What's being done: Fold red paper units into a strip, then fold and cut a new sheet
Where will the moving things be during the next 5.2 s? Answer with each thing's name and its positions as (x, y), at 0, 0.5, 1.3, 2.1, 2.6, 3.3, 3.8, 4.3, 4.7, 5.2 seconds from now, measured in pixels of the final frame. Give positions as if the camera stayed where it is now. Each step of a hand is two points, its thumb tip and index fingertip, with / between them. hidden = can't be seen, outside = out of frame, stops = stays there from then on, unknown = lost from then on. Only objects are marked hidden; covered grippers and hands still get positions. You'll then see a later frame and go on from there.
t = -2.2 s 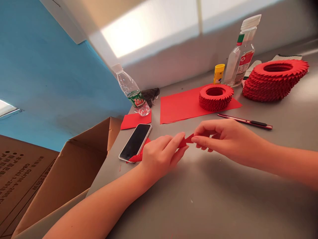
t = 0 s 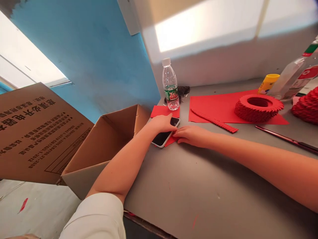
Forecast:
small red paper piece: (174, 137) (184, 144) (224, 142) (224, 143) (223, 143) (225, 143) (229, 135) (225, 138) (224, 140) (225, 148)
left hand: (177, 130)/(172, 117) (183, 127)/(176, 118) (226, 145)/(224, 145) (225, 147)/(226, 135) (225, 148)/(225, 133) (226, 147)/(225, 135) (218, 133)/(214, 124) (226, 139)/(225, 143) (226, 141)/(223, 137) (225, 155)/(231, 128)
right hand: (179, 140)/(175, 140) (199, 141)/(195, 145) (228, 144)/(225, 148) (231, 144)/(232, 148) (230, 144)/(231, 148) (233, 139)/(228, 147) (235, 136)/(231, 138) (230, 142)/(225, 144) (243, 143)/(229, 139) (234, 153)/(227, 155)

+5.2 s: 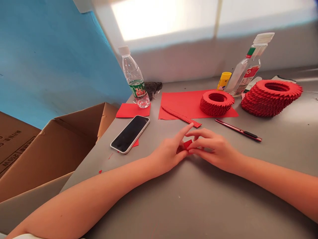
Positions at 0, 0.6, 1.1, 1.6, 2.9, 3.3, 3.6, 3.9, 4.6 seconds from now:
left hand: (188, 152)/(192, 124) (188, 147)/(193, 125) (187, 146)/(194, 132) (185, 144)/(191, 134) (186, 145)/(187, 144) stops
right hand: (194, 149)/(189, 152) (193, 143)/(187, 140) (192, 145)/(188, 146) (194, 139)/(196, 143) (201, 149)/(194, 153) (202, 146)/(205, 150) (199, 149)/(193, 152) (200, 149)/(194, 153) (195, 149)/(197, 150)

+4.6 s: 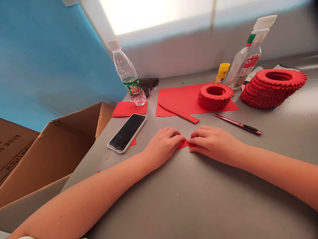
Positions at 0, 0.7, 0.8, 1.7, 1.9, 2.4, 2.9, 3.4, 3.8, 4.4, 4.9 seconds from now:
left hand: (181, 142)/(185, 140) (184, 144)/(189, 141) (184, 143)/(188, 139) (184, 146)/(186, 145) (182, 146)/(186, 145) (181, 147)/(186, 146) (181, 147)/(184, 146) (183, 159)/(185, 144) (186, 146)/(186, 123) (186, 144)/(184, 124) (188, 145)/(184, 124)
right hand: (193, 146)/(195, 147) (191, 147)/(195, 149) (191, 146)/(194, 148) (190, 143)/(188, 143) (190, 143)/(187, 142) (190, 142)/(188, 143) (189, 143)/(187, 144) (192, 146)/(191, 147) (191, 141)/(189, 145) (191, 138)/(191, 141) (190, 135)/(191, 141)

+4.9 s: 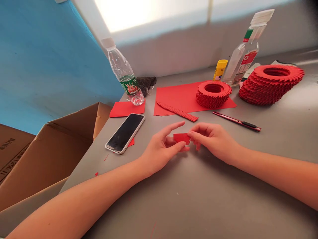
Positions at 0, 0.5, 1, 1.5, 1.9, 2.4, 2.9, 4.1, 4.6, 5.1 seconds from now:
small red paper piece: (182, 138) (180, 137) (181, 138) (181, 139) (186, 148) (185, 150) (185, 149) (187, 145) (183, 149) (182, 139)
left hand: (188, 144)/(183, 123) (183, 137)/(177, 120) (184, 140)/(182, 126) (186, 143)/(185, 128) (189, 148)/(188, 127) (183, 139)/(183, 122) (181, 144)/(189, 128) (184, 145)/(187, 126) (186, 143)/(184, 126) (182, 135)/(184, 133)
right hand: (189, 134)/(190, 140) (193, 141)/(188, 144) (188, 146)/(189, 144) (188, 145)/(188, 138) (191, 140)/(188, 142) (191, 146)/(183, 148) (186, 143)/(187, 149) (188, 140)/(186, 143) (190, 143)/(189, 147) (189, 136)/(185, 137)

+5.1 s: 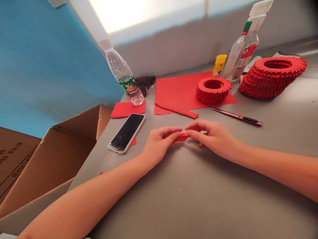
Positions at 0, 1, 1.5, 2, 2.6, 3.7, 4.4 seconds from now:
left hand: (182, 133)/(184, 131) (185, 137)/(184, 138) (186, 136)/(183, 138) (187, 139)/(185, 135) (187, 139)/(185, 136) (183, 138)/(186, 133) (183, 140)/(188, 135)
right hand: (189, 133)/(185, 135) (188, 137)/(187, 139) (193, 140)/(185, 143) (191, 136)/(186, 136) (190, 136)/(186, 135) (190, 134)/(186, 135) (192, 136)/(189, 140)

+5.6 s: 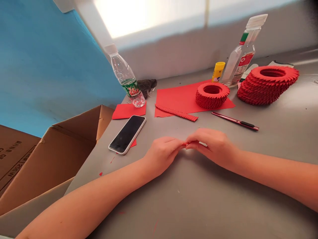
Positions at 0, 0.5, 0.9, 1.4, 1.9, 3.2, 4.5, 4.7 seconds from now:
strip of interlocked red paper units: (176, 114) (168, 110) (164, 115) (163, 115) (163, 117) stops
small red paper piece: (186, 144) (204, 111) (202, 110) (201, 113) (201, 113) (202, 112) (201, 115) (201, 116)
left hand: (182, 146)/(188, 148) (196, 125)/(198, 115) (197, 116)/(196, 109) (197, 116)/(197, 109) (199, 118)/(199, 111) (198, 118)/(200, 110) (199, 120)/(199, 111) (199, 121)/(199, 112)
right hand: (189, 145)/(187, 147) (209, 107)/(204, 109) (206, 109)/(205, 110) (204, 111)/(203, 112) (203, 114)/(203, 112) (205, 114)/(205, 114) (201, 115)/(199, 120) (200, 116)/(200, 121)

